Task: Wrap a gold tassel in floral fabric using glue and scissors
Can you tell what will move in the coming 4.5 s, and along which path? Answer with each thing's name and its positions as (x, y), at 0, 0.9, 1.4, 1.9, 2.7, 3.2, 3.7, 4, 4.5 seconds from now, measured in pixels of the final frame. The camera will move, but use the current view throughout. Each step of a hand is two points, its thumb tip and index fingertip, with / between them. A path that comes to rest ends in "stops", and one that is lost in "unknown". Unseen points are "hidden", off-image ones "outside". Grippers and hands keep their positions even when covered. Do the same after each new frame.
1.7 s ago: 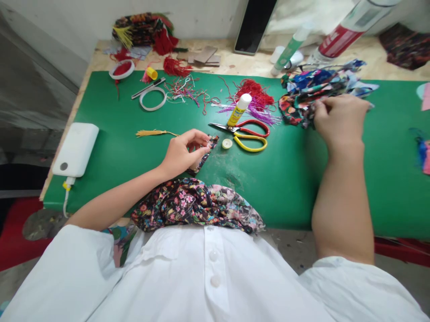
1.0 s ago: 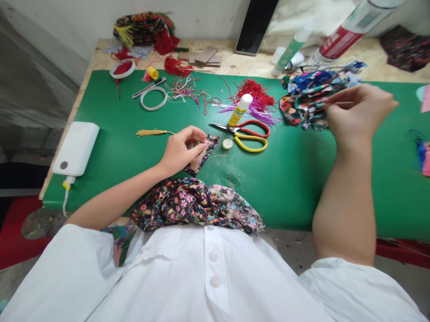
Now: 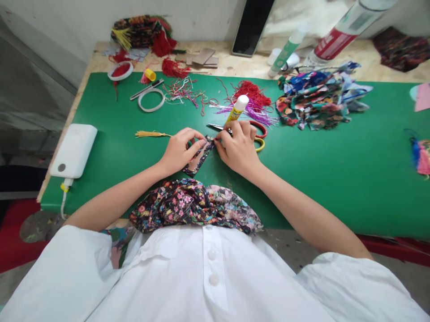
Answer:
floral fabric-wrapped cardboard strip: (199, 157) (212, 152) (209, 165) (212, 166) (212, 163) (213, 165) (217, 165) stops
left hand: (204, 141)/(204, 143) (209, 142)/(201, 129) (213, 149)/(203, 137) (209, 151)/(205, 136) (206, 150)/(201, 137) (209, 150)/(202, 143) (206, 167)/(214, 143) (201, 163)/(211, 149) (203, 157)/(206, 154)
right hand: (216, 140)/(216, 140) (212, 141)/(222, 151) (204, 155)/(210, 159) (207, 154)/(210, 159) (207, 151)/(212, 156) (208, 154)/(214, 158) (214, 151)/(218, 154) (212, 151)/(217, 155) (209, 152)/(215, 157)

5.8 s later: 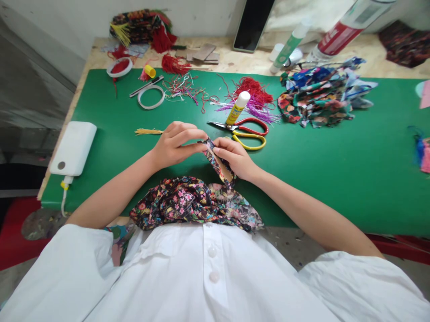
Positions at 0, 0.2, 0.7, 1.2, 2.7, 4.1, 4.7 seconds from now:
floral fabric-wrapped cardboard strip: (219, 164) (219, 164) (217, 165) (217, 165) (221, 164) (213, 154) (208, 158)
left hand: (202, 152)/(205, 147) (204, 152)/(206, 144) (202, 152)/(215, 143) (202, 150)/(210, 149) (203, 151)/(211, 146) (201, 140)/(199, 106) (210, 144)/(201, 129)
right hand: (210, 148)/(216, 154) (209, 150)/(215, 155) (208, 149)/(213, 155) (208, 150)/(213, 156) (211, 147)/(213, 154) (215, 145)/(221, 146) (215, 141)/(218, 143)

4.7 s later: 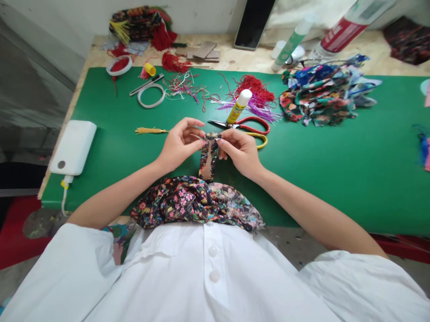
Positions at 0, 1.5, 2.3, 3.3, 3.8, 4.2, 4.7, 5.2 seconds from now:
floral fabric-wrapped cardboard strip: (209, 157) (216, 159) (216, 160) (213, 160) (215, 162) (220, 162) (223, 161) (226, 158)
left hand: (211, 143)/(202, 127) (203, 148)/(219, 139) (206, 142)/(211, 133) (208, 140)/(205, 140) (208, 146)/(209, 146) (206, 149)/(211, 143) (203, 152)/(215, 147) (204, 139)/(211, 130)
right hand: (216, 140)/(219, 142) (217, 143)/(214, 140) (211, 147)/(211, 145) (207, 152)/(213, 139) (208, 152)/(213, 139) (211, 147)/(216, 136) (217, 142)/(217, 132) (214, 139)/(222, 133)

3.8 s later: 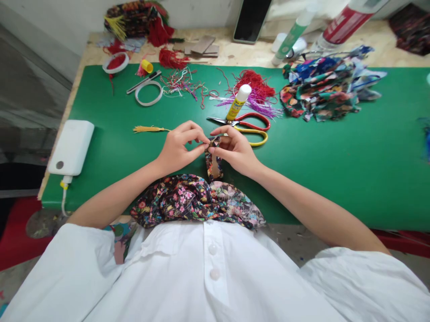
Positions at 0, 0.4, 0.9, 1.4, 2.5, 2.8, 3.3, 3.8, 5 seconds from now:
floral fabric-wrapped cardboard strip: (214, 160) (220, 159) (223, 158) (225, 156) (217, 155) (217, 155) (216, 156) (215, 149) (216, 158)
left hand: (207, 143)/(208, 144) (205, 147)/(210, 141) (203, 150)/(214, 145) (203, 136)/(210, 127) (211, 142)/(198, 161) (202, 135)/(199, 158) (210, 145)/(195, 159) (207, 146)/(212, 137) (209, 155)/(209, 159)
right hand: (207, 150)/(212, 136) (210, 144)/(215, 133) (216, 139)/(216, 129) (213, 136)/(221, 130) (213, 147)/(217, 145) (211, 149)/(212, 152) (210, 150)/(210, 152) (211, 150)/(216, 153) (213, 161)/(213, 165)

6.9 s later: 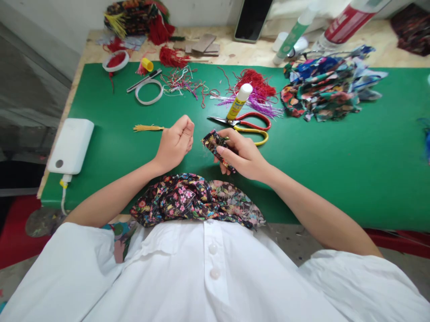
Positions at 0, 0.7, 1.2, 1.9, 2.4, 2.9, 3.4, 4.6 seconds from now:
floral fabric-wrapped cardboard strip: (220, 151) (222, 148) (199, 147) (198, 155) (196, 158) (200, 157) stops
yellow glue stick: (239, 103) (239, 103) (239, 103) (239, 103) (239, 103) (239, 102) (242, 134) (249, 136)
left hand: (198, 120)/(189, 138) (217, 145)/(210, 137) (202, 128)/(194, 134) (210, 134)/(211, 146) (214, 136)/(208, 150) (209, 152)/(218, 148) (212, 150)/(215, 151) (209, 154)/(216, 144)
right hand: (212, 149)/(214, 142) (217, 140)/(217, 141) (217, 142)/(220, 152) (215, 149)/(208, 141) (216, 152)/(205, 149) (228, 110)/(246, 95) (230, 133)/(232, 130) (244, 135)/(244, 141)

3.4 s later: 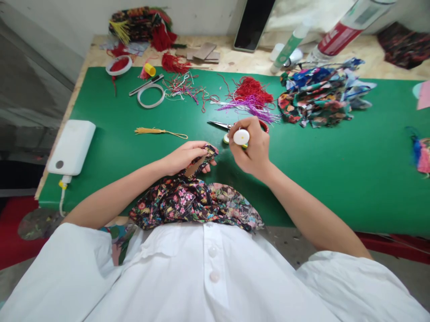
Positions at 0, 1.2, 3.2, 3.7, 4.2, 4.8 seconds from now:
yellow glue stick: (242, 139) (249, 141) (380, 86) (346, 93) (224, 152) (226, 152)
left hand: (212, 153)/(215, 154) (209, 157)/(216, 148) (210, 151)/(213, 147) (213, 146)/(209, 150) stops
right hand: (230, 137)/(232, 134) (244, 140)/(244, 145) (340, 93)/(356, 95) (314, 94)/(317, 102) (209, 155)/(218, 156) (216, 155)/(221, 161)

